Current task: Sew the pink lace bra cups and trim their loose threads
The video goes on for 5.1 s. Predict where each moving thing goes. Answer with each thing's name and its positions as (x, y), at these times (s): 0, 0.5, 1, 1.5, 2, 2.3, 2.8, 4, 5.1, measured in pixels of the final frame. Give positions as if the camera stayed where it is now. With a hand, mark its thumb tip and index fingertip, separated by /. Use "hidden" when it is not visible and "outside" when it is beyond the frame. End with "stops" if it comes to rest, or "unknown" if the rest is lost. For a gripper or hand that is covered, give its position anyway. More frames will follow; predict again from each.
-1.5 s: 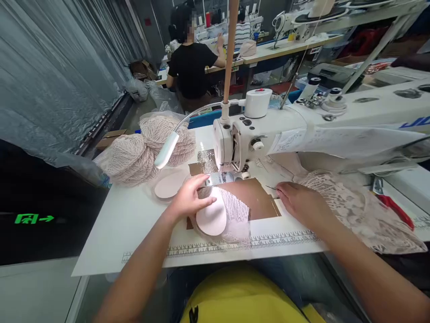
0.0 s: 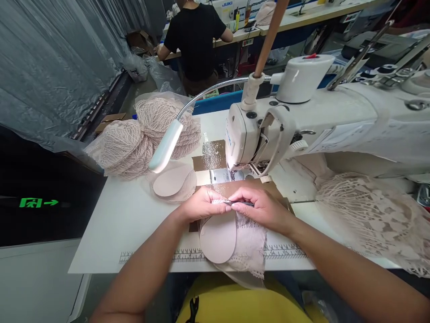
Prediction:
pink lace bra cup with pad: (230, 240) (230, 240) (230, 237) (228, 235) (228, 233) (229, 233) (230, 233) (220, 232) (224, 225)
small metal tweezers: (236, 203) (234, 202) (241, 199) (243, 198) (244, 196) (244, 195) (245, 195) (247, 200) (248, 194)
left hand: (233, 210)/(225, 215) (234, 210)/(225, 215) (212, 211)/(221, 196) (203, 203)/(212, 187) (202, 194)/(210, 182) (200, 189)/(207, 179) (214, 200)/(216, 185) (214, 191)/(214, 189) (228, 187)/(228, 181)
right hand: (233, 205)/(229, 205) (232, 203)/(229, 204) (234, 204)/(231, 207) (237, 203)/(231, 202) (236, 198)/(237, 207) (237, 197)/(242, 208) (237, 196)/(244, 208) (238, 204)/(244, 210) (243, 195)/(241, 200)

